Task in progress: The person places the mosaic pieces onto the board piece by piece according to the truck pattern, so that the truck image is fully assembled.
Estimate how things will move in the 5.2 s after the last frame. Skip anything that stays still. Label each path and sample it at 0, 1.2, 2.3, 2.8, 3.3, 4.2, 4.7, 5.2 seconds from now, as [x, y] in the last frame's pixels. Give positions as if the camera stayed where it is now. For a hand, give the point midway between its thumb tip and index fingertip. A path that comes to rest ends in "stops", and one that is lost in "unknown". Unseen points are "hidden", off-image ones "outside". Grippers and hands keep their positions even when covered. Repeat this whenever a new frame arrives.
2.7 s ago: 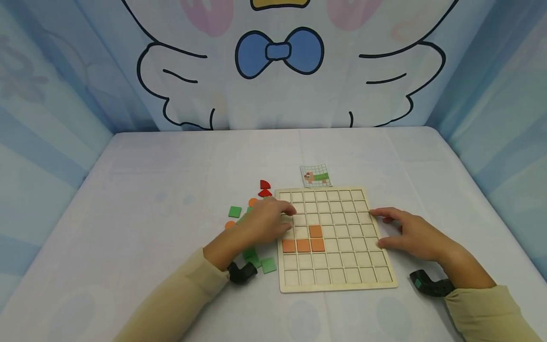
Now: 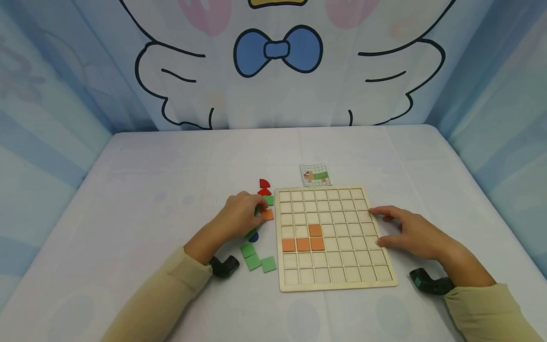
orange square tile: [268, 215] [291, 207] [308, 215] [312, 216] stops
left hand: [269, 215] [292, 206] [309, 210] [311, 211] [313, 213] [313, 215] [295, 213] [271, 208]

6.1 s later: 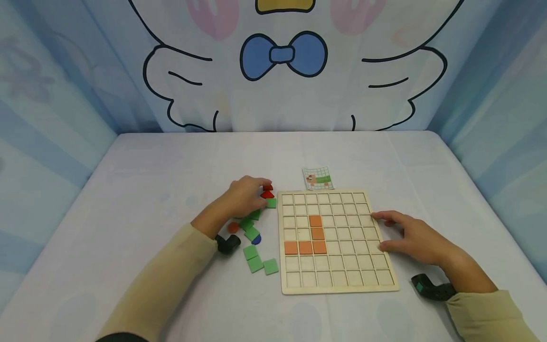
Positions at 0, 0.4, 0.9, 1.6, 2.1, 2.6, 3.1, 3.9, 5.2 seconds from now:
red quarter-circle tile: [268, 187] [268, 189] [269, 196] [271, 207] [272, 208] [270, 212] [271, 212] stops
red quarter-circle tile: [268, 195] [268, 196] [268, 204] [269, 216] [271, 218] [271, 221] stops
green square tile: [271, 203] [271, 203] [272, 212] [273, 226] [273, 227] [273, 231] stops
left hand: [271, 193] [273, 196] [275, 204] [277, 219] [275, 207] [270, 210] [275, 211] [277, 211] [279, 208]

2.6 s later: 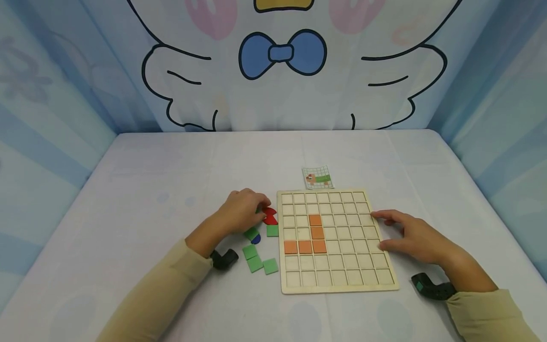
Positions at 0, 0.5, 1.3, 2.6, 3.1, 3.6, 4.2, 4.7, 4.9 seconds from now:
red quarter-circle tile: [270, 212] [271, 211] [271, 211] [273, 208] [285, 213] [297, 216] [302, 218] stops
left hand: [269, 210] [274, 210] [277, 210] [279, 207] [290, 211] [302, 214] [308, 216] stops

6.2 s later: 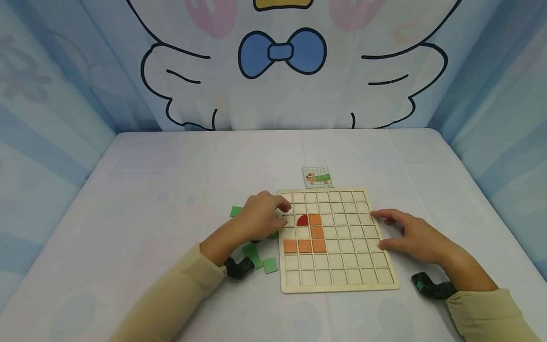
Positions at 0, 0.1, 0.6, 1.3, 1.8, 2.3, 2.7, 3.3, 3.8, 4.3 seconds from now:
left hand: [290, 215] [287, 214] [275, 217] [272, 215] [270, 213] [271, 214] [271, 216] [274, 214] stops

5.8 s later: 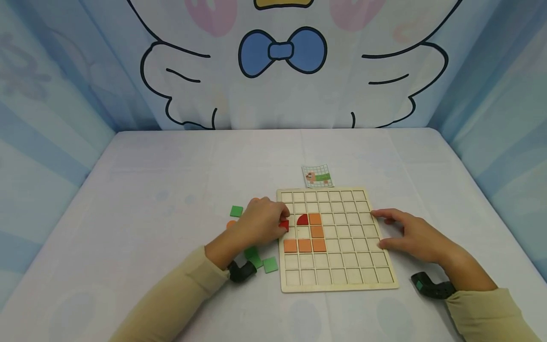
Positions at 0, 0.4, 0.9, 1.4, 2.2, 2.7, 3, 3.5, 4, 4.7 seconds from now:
left hand: [289, 223] [292, 226] [293, 226] [293, 227] [290, 232] [290, 231] [286, 228] [268, 225] [266, 228] [273, 229]

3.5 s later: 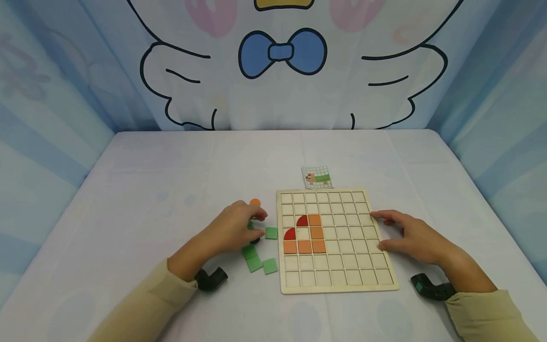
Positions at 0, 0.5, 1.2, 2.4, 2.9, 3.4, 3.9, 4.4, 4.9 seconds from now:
green square tile: [271, 233] [271, 233] [272, 232] [311, 234] [325, 240] [332, 244] stops
left hand: [268, 226] [266, 229] [272, 230] [311, 231] [325, 237] [332, 241] [333, 243] [333, 242] [330, 235]

